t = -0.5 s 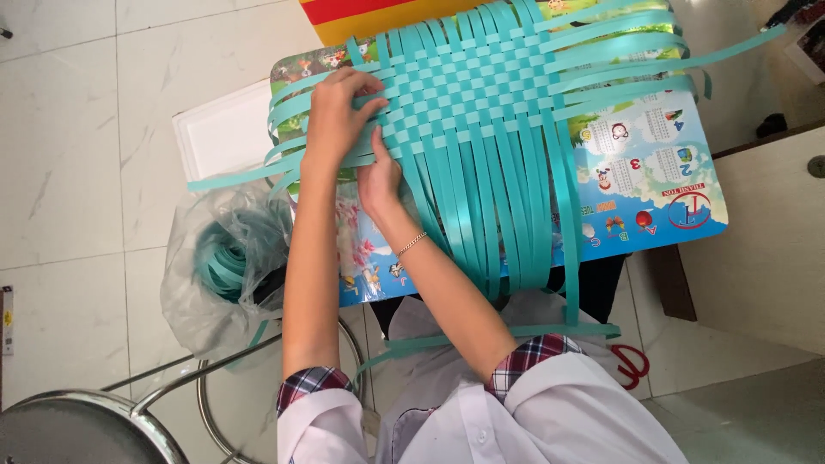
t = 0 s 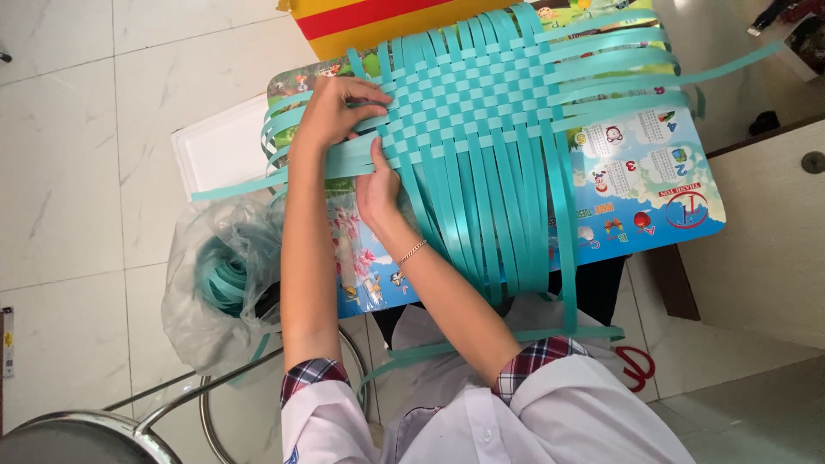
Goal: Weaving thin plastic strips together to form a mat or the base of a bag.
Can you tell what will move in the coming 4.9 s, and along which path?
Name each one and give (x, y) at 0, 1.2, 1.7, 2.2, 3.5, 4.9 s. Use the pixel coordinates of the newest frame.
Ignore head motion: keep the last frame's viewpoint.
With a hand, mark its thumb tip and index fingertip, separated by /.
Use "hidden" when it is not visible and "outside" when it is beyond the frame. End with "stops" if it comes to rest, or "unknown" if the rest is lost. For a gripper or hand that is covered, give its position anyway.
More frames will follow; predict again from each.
teal plastic strip: hidden hidden hidden (365, 115) (473, 71) (520, 64)
left hand: (386, 109)/(391, 99) (344, 105)/(339, 116) (359, 112)/(350, 119) (337, 100)/(337, 117) (386, 109)/(369, 99) (322, 88)/(331, 85)
right hand: (378, 137)/(360, 132) (408, 110)/(424, 103) (409, 111)/(415, 103) (424, 107)/(419, 95) (515, 35)/(526, 0) outside

